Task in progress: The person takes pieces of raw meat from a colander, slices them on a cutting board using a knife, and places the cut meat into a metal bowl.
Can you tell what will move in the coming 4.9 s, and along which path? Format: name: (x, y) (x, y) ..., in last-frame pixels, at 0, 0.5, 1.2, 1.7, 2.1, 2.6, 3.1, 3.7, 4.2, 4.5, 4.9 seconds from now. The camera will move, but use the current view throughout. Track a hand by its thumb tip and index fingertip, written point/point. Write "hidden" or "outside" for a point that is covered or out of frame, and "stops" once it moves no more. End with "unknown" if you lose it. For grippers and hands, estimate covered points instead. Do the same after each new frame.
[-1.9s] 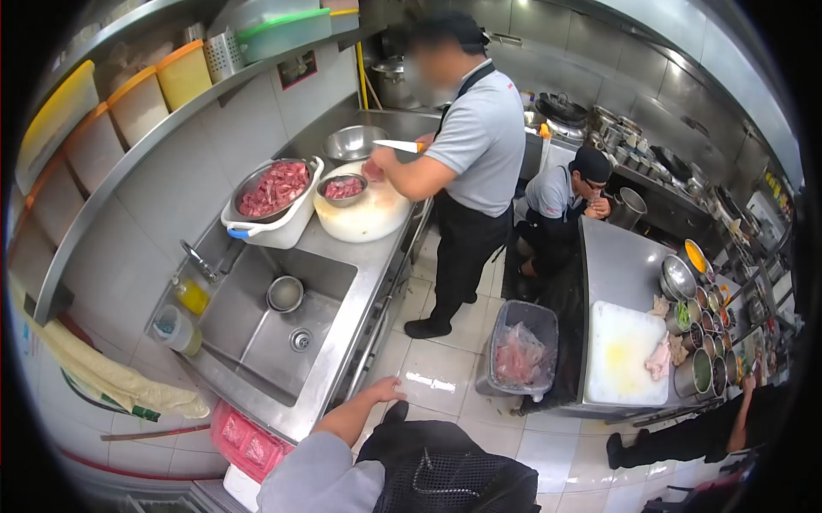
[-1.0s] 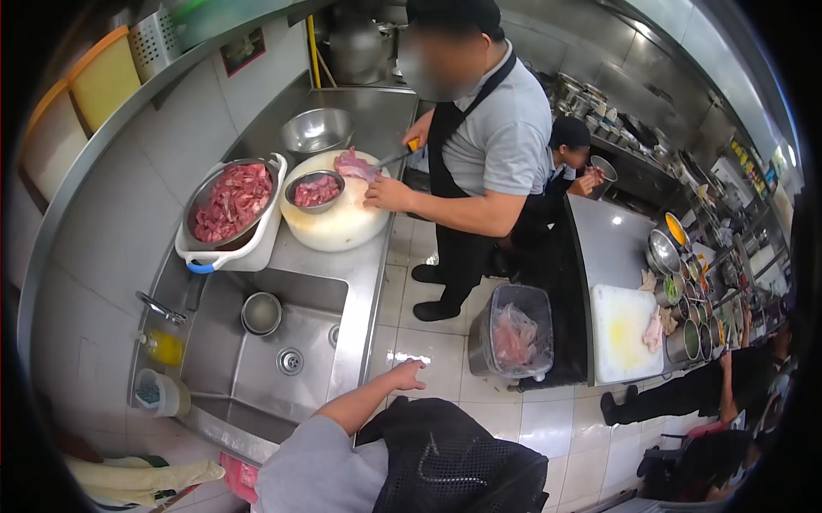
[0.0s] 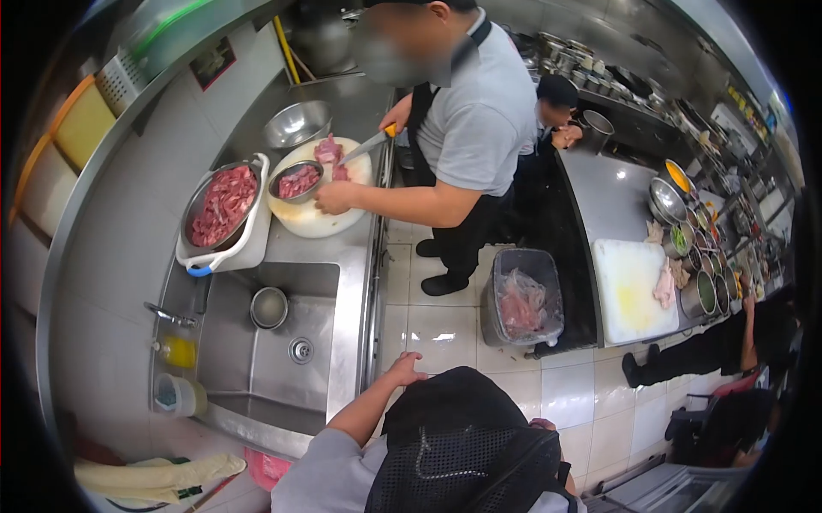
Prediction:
left hand: (428, 377)/(420, 355) (439, 375)/(434, 352) (436, 378)/(428, 359) (454, 386)/(444, 366) (466, 391)/(455, 363) (448, 391)/(434, 356) (429, 397)/(408, 365) (394, 379)/(387, 357) (378, 371)/(379, 358) (402, 406)/(405, 398) (401, 407)/(403, 399)
right hand: (530, 422)/(531, 419) (528, 443)/(530, 438) (534, 450)/(533, 450) (541, 470)/(540, 471) (552, 465)/(550, 465) (546, 459)/(545, 456) (544, 432)/(543, 429) (505, 400)/(507, 396) (500, 442)/(504, 436) (500, 467)/(501, 463) (487, 486)/(487, 483)

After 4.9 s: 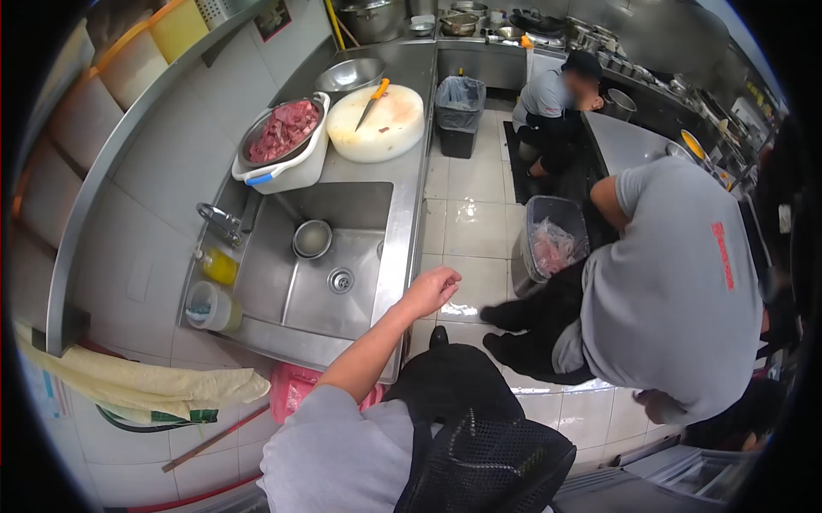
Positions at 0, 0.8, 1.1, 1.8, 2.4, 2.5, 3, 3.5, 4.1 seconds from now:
knife with orange handle: (372, 103) (372, 103) (372, 103) (372, 103) (372, 103) (372, 103) (371, 103) (375, 107) (385, 87)
tiny scrap of raw meat: hidden (384, 92) (384, 92) (386, 100) (381, 108) (381, 110) (333, 94) (346, 93) (346, 93)
thick chunk of raw meat: hidden hidden hidden hidden hidden hidden hidden (282, 125) (278, 103)
left hand: (455, 287)/(456, 280) (385, 130)/(384, 123) (385, 125)/(387, 122) (363, 115)/(361, 117) (374, 94)/(373, 96) (372, 96)/(372, 96) (339, 70)/(336, 70) (290, 123)/(277, 119) (261, 92)/(255, 92)
right hand: (520, 421)/(519, 420) (531, 332)/(532, 335) (502, 180)/(503, 176) (388, 93)/(389, 92) (379, 83)/(377, 82) (377, 82)/(374, 83) (381, 80)/(369, 78) (390, 84)/(380, 86) (409, 76)/(399, 75)

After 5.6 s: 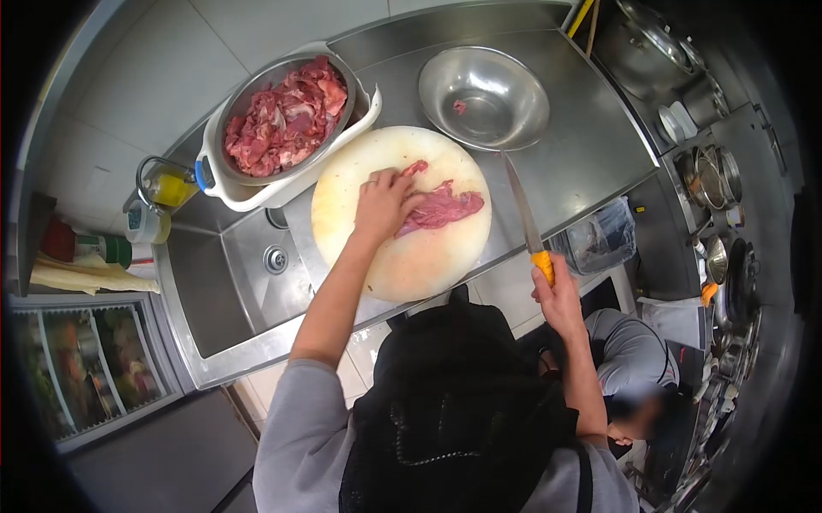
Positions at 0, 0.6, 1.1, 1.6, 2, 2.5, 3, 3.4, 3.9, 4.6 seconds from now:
knife with orange handle: (529, 224) (494, 224) (518, 221) (512, 216) (519, 214) (514, 216) (516, 213) (463, 214) (460, 217) (482, 236)
thick chunk of raw meat: (438, 208) (432, 202) (428, 198) (399, 201) (412, 172) (428, 216) (442, 196) (433, 204) (434, 202) (417, 220)
thin strip of raw meat: (406, 174) (363, 226) stops
left hand: (422, 201)/(412, 180) (432, 205)/(421, 204) (423, 198)/(412, 178) (386, 178)/(397, 183) (419, 188)/(418, 176) (421, 251)/(420, 230) (453, 206)/(443, 178) (434, 228)/(429, 209) (437, 216)/(432, 204) (413, 223)/(411, 215)
right hand: (537, 270)/(544, 256) (509, 263)/(518, 254) (528, 256)/(536, 248) (524, 252)/(528, 244) (530, 252)/(535, 244) (527, 251)/(533, 241) (527, 249)/(535, 237) (493, 244)/(504, 242) (487, 250)/(500, 247) (519, 277)/(531, 273)

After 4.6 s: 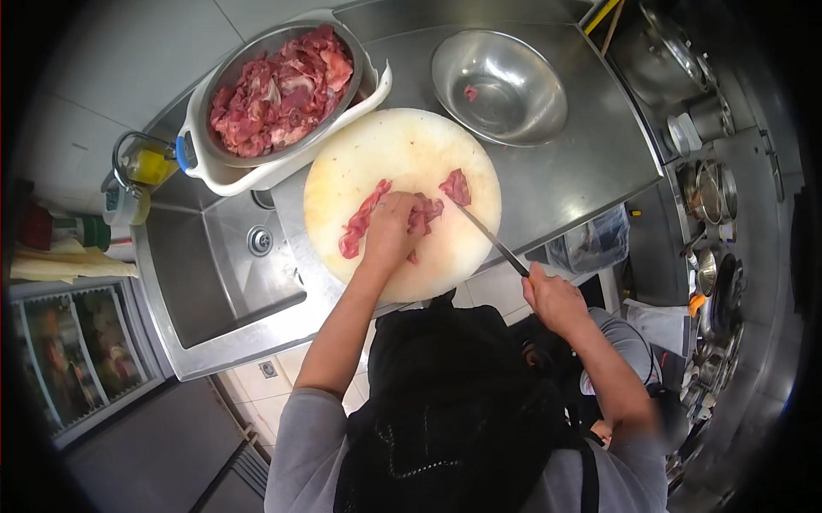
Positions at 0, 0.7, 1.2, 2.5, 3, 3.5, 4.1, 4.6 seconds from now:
knife with orange handle: (491, 237) (464, 245) (462, 247) (455, 267) (464, 251) (472, 229) (479, 228) (478, 222)
thick chunk of raw meat: (423, 215) (438, 220) (433, 224) (403, 247) (403, 237) (404, 237) (410, 213) (406, 223)
thin strip of raw meat: (362, 219) (362, 219) (362, 219) (362, 219) (365, 206) (390, 211) stops
left hand: (418, 219)/(417, 210) (438, 238)/(435, 224) (426, 230)/(424, 220) (403, 248)/(398, 238) (371, 229)/(363, 206) (396, 246)/(390, 221) (417, 228)/(401, 208) (391, 225)/(393, 200)
right hand: (527, 284)/(538, 280) (494, 288)/(507, 285) (490, 285)/(504, 283) (483, 302)/(498, 299) (490, 290)/(503, 285) (495, 279)/(510, 275) stops

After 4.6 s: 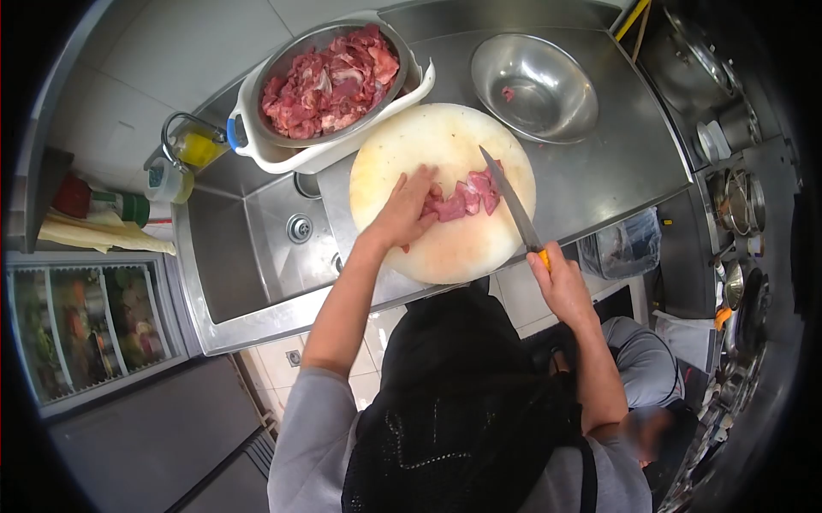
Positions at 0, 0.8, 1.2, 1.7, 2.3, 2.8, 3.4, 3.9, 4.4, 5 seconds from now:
knife with orange handle: (514, 208) (499, 212) (483, 217) (458, 226) (447, 236) (466, 249) (542, 246) (587, 255) (591, 233) (544, 241)
thick chunk of raw meat: (446, 208) (419, 222) (429, 212) (432, 213) (435, 215) (440, 217) (473, 198) (472, 144) (522, 96) (522, 96)
long ragged piece of raw meat: hidden hidden hidden hidden hidden hidden hidden hidden (312, 89) (311, 44)
left hand: (432, 209)/(435, 185) (413, 229)/(406, 209) (428, 223)/(415, 199) (429, 229)/(418, 208) (422, 224)/(419, 214) (412, 228)/(414, 216) (470, 218)/(469, 181) (511, 125)/(505, 118) (347, 108)/(323, 62) (308, 43)/(304, 34)
right hand: (531, 258)/(546, 257) (515, 260)/(531, 260) (502, 265)/(516, 263) (484, 271)/(501, 271) (475, 276)/(491, 274) (498, 291)/(513, 287) (558, 294)/(572, 296) (588, 296)/(595, 301) (595, 272)/(600, 281) (541, 288)/(550, 299)

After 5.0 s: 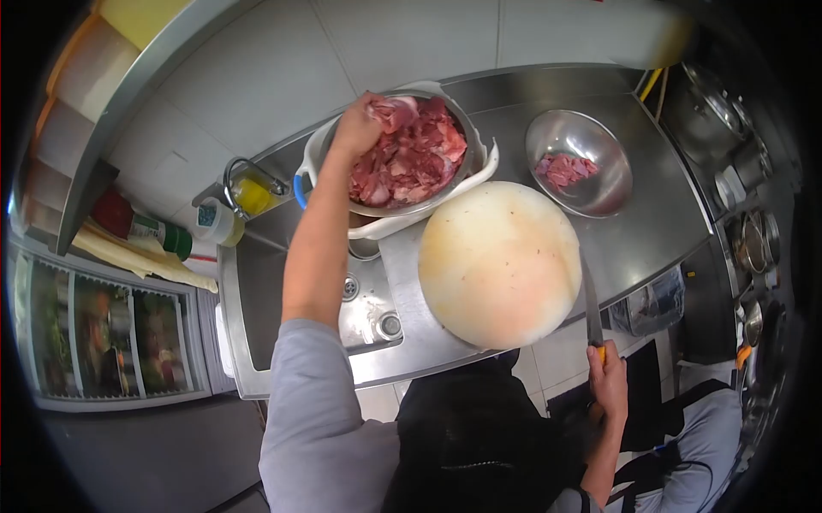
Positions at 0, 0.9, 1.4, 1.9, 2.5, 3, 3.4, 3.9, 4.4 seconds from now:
knife with orange handle: (592, 308) (618, 284) (617, 302) (613, 301) (623, 294) (599, 285) (559, 276) (534, 233) (562, 256)
long ragged piece of raw meat: (392, 115) (473, 64) (518, 241) (519, 239) (532, 253) (525, 258) (521, 257) stops
left hand: (390, 114)/(384, 104) (428, 20)/(448, 10) (481, 255)/(486, 241) (498, 270)/(497, 246) (534, 272)/(535, 242) (548, 263)/(538, 227) (544, 271)/(541, 256) (539, 263)/(535, 252) (536, 263)/(534, 254)
right hand: (589, 349)/(596, 357) (623, 321)/(626, 326) (619, 331)/(623, 335) (612, 336)/(618, 341) (623, 329)/(628, 334) (601, 319)/(610, 321) (571, 320)/(582, 323) (549, 271)/(557, 271) (578, 298)/(589, 299)

